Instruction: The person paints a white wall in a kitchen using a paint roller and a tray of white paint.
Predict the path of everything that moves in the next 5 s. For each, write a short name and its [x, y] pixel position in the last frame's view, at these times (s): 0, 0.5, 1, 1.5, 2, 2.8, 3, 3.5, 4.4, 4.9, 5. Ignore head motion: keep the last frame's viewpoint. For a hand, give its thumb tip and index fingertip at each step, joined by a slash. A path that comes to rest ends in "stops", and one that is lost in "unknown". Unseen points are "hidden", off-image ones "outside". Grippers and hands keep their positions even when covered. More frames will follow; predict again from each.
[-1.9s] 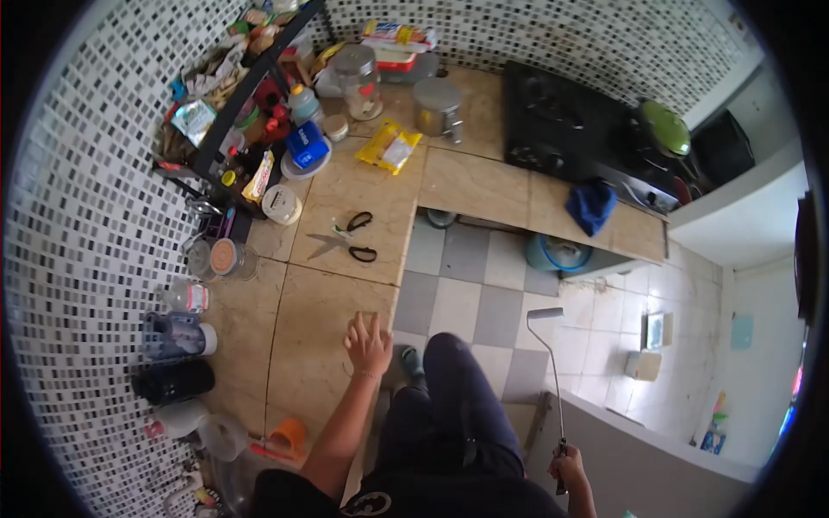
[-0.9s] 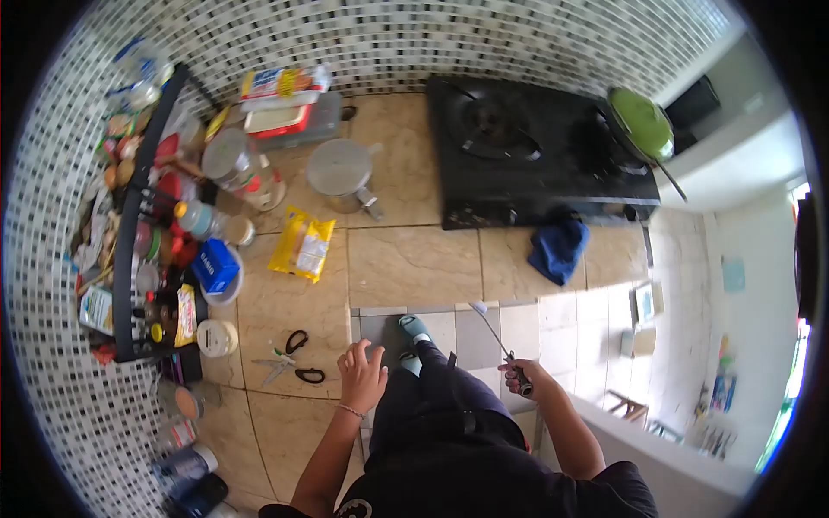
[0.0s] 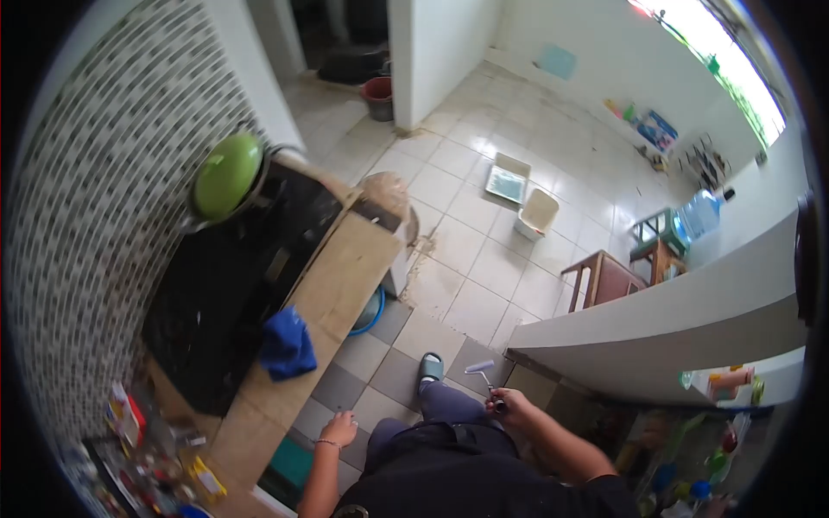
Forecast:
long-handled paint roller: [488, 385] [562, 260] [579, 172] [538, 160] [533, 151] [526, 154] [524, 157] [525, 161] [534, 164] [534, 155] [535, 153]
left hand: [355, 422]/[351, 414] [438, 256]/[434, 253] [503, 111]/[501, 108] [499, 144]/[491, 143] [496, 158]/[490, 157] stops
right hand: [495, 392]/[494, 394] [594, 315]/[597, 299] [595, 184]/[599, 187] [539, 169]/[538, 173] [534, 158]/[536, 159] [524, 162]/[529, 161] [523, 163]/[528, 164] [525, 165]/[528, 168] [537, 168]/[537, 169] [536, 161]/[537, 162] [536, 158]/[537, 159]

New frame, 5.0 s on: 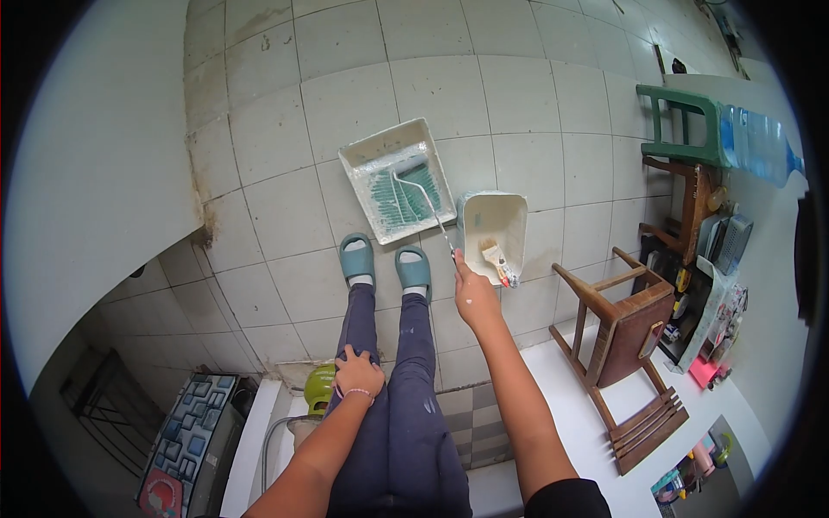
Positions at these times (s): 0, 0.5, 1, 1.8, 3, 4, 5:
long-handled paint roller: [439, 221] [442, 248] [431, 256] [407, 233] [388, 233] [390, 249] [434, 222]
right hand: [457, 278]/[458, 254] [461, 310]/[464, 288] [448, 320]/[451, 298] [424, 298]/[427, 277] [404, 305]/[407, 278] [402, 322]/[408, 295] [458, 282]/[457, 256]

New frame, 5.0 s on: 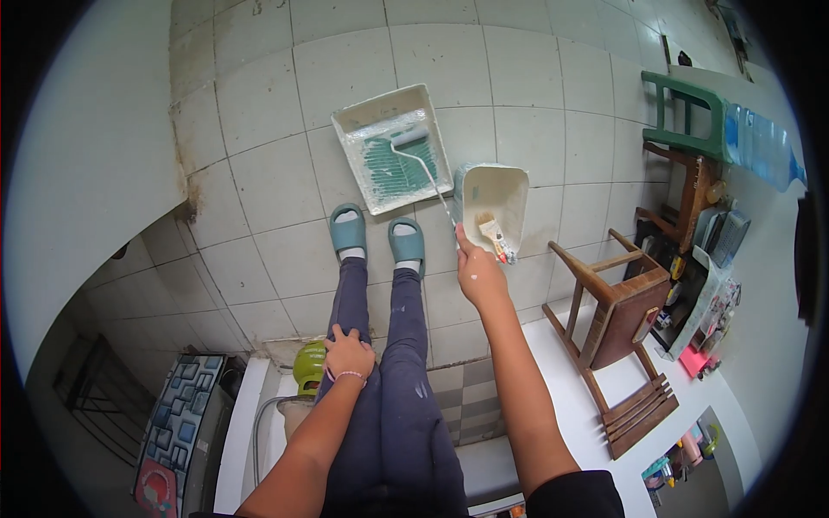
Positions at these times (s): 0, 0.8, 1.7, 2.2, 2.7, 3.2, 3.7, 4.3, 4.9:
long-handled paint roller: [438, 192] [419, 191] [426, 293] [372, 472] outside outside outside outside outside
left hand: [363, 347]/[356, 340] [367, 344]/[356, 333] [358, 358]/[356, 356] [377, 449]/[372, 439] [445, 507]/[439, 504] [512, 508]/[509, 507] [521, 501]/[519, 499] [573, 479]/[573, 477] [616, 501]/[617, 501]
right hand: [462, 257]/[461, 229] [438, 268]/[442, 238] [491, 393]/[504, 391] [532, 502]/[544, 491] outside outside outside outside outside

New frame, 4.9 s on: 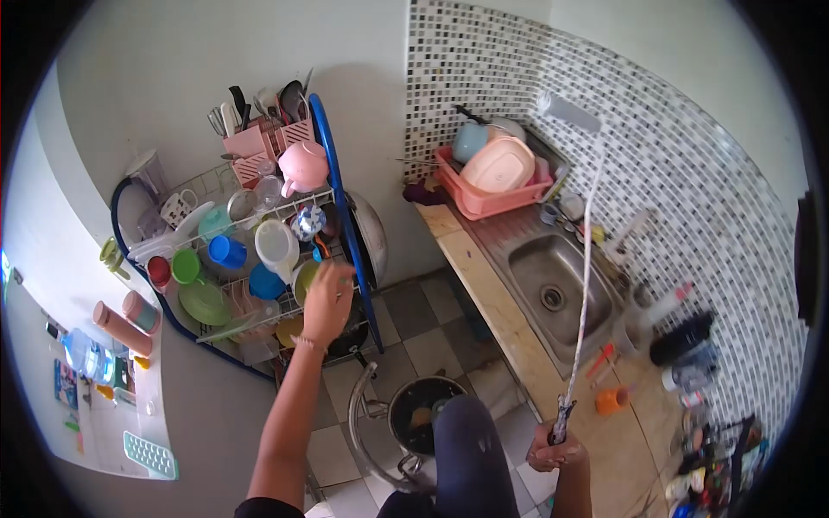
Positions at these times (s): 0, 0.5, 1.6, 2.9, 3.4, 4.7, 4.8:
long-handled paint roller: [586, 285] [486, 139] [648, 109] hidden hidden hidden hidden
left hand: [348, 280]/[348, 270] [338, 115]/[332, 94] [391, 127]/[381, 109] [592, 208]/[580, 210] [629, 203]/[622, 208] [729, 193]/[728, 197] [732, 197]/[732, 202]
right hand: [539, 456]/[555, 451] [512, 236]/[527, 238] [647, 138]/[649, 163] [786, 165]/[786, 173] unknown

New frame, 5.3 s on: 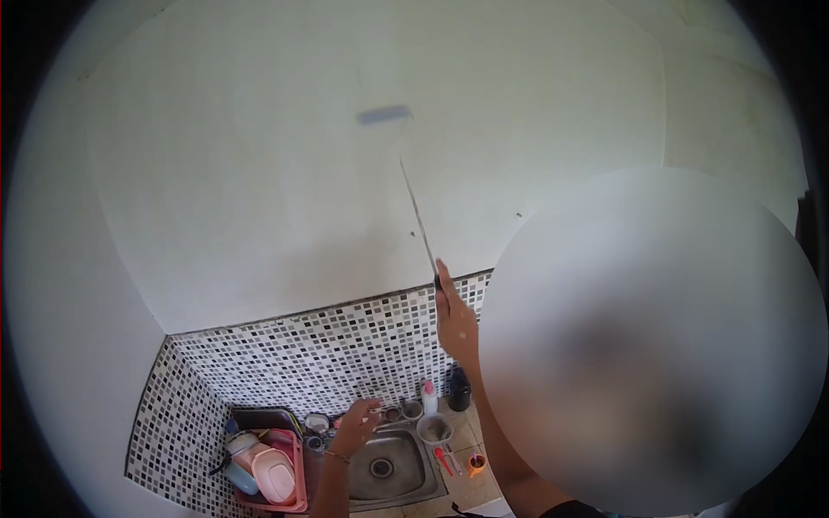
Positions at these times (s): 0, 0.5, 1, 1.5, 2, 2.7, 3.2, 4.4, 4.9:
long-handled paint roller: [418, 216] [408, 205] [401, 143] [438, 288] [437, 207] [443, 247] [450, 265] [403, 114] [387, 92]
left hand: [377, 416]/[379, 403] [349, 446]/[351, 438] [347, 481]/[343, 467] [366, 454]/[370, 448] [380, 459]/[383, 452] [381, 451]/[384, 445] [368, 442]/[372, 440] [336, 238]/[324, 202] [332, 234]/[323, 203]
right hand: [440, 293]/[443, 262] [426, 280]/[429, 253] [417, 217]/[425, 197] [463, 362]/[465, 336] [462, 278]/[464, 250] [469, 322]/[472, 297] [473, 344]/[477, 313] [433, 180]/[430, 155] [413, 152]/[413, 136]

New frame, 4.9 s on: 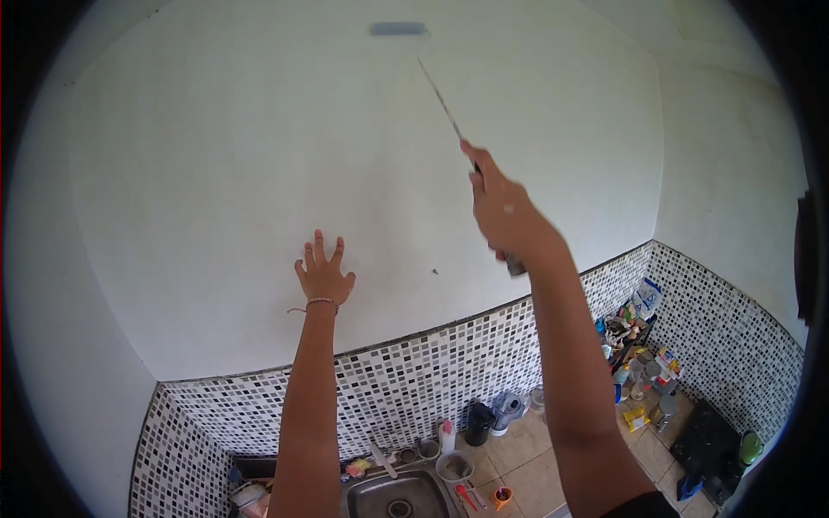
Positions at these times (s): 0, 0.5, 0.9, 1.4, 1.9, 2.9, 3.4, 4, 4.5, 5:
long-handled paint roller: [444, 107] [447, 125] [451, 153] [420, 12] [436, 73] [446, 17] [415, 11] [410, 0] [431, 174] [442, 303]
left hand: [349, 276]/[338, 240] [351, 264]/[339, 242] [349, 266]/[338, 242] [350, 264]/[338, 242] [349, 266]/[336, 241] [360, 251]/[341, 242] [356, 254]/[343, 242] [360, 251]/[353, 251] stops
right hand: [479, 183]/[471, 163] [480, 201]/[472, 175] [483, 228]/[475, 195] [446, 61]/[442, 46] [478, 142]/[467, 108] [485, 32]/[479, 33] [449, 39]/[447, 39] [435, 43]/[430, 20] [448, 266]/[453, 228] [458, 402]/[466, 371]

